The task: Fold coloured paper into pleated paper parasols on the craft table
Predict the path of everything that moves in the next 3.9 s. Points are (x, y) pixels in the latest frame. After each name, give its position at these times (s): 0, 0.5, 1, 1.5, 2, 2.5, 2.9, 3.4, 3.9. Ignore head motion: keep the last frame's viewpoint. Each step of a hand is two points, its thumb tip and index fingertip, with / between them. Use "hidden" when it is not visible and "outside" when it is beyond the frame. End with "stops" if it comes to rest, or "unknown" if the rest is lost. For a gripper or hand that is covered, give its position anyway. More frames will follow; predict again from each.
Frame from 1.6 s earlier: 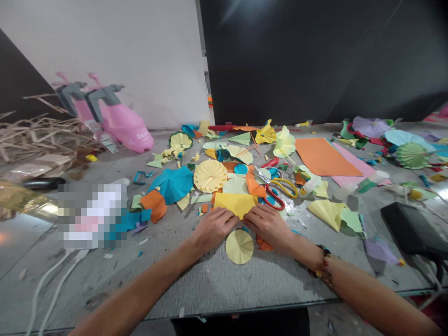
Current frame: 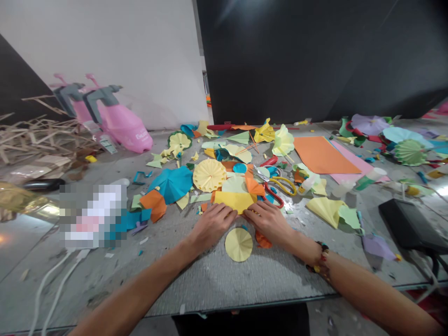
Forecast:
bright yellow paper sheet: (234, 202) (234, 203) (233, 200) (233, 199) (233, 203) (239, 203) (243, 201) stops
left hand: (235, 218)/(235, 215) (232, 217)/(234, 216) (231, 214)/(231, 214) (227, 211)/(229, 212) (229, 217)/(235, 215) (231, 229)/(243, 222) (230, 227)/(240, 220) stops
right hand: (247, 215)/(245, 217) (247, 215)/(246, 218) (250, 210)/(249, 210) (250, 211)/(251, 211) (254, 212)/(248, 210) (254, 217)/(245, 215) stops

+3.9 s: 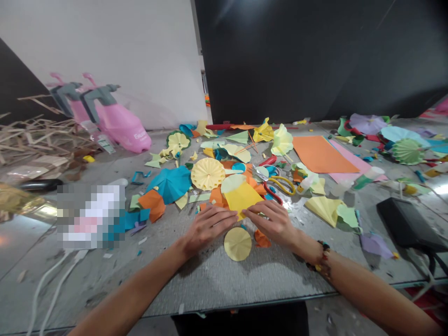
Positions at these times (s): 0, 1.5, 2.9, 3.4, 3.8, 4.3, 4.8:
bright yellow paper sheet: (244, 200) (245, 200) (236, 199) stops

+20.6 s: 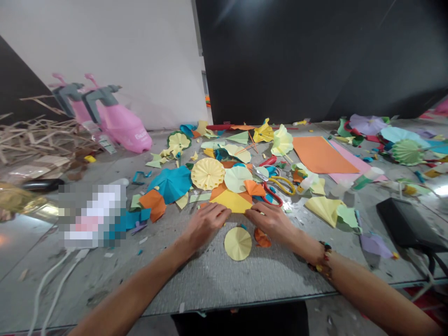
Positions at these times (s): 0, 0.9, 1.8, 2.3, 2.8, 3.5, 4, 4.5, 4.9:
bright yellow paper sheet: (232, 202) (229, 201) (231, 201) (232, 200) (233, 202) (233, 202) (241, 208) (244, 205) (246, 204)
right hand: (255, 214)/(248, 216) (252, 215)/(247, 215) (253, 212)/(252, 215) (255, 210)/(252, 213) (252, 210)/(252, 214) (251, 213)/(248, 214) (256, 215)/(241, 209) (261, 210)/(247, 201) (266, 208)/(250, 199)

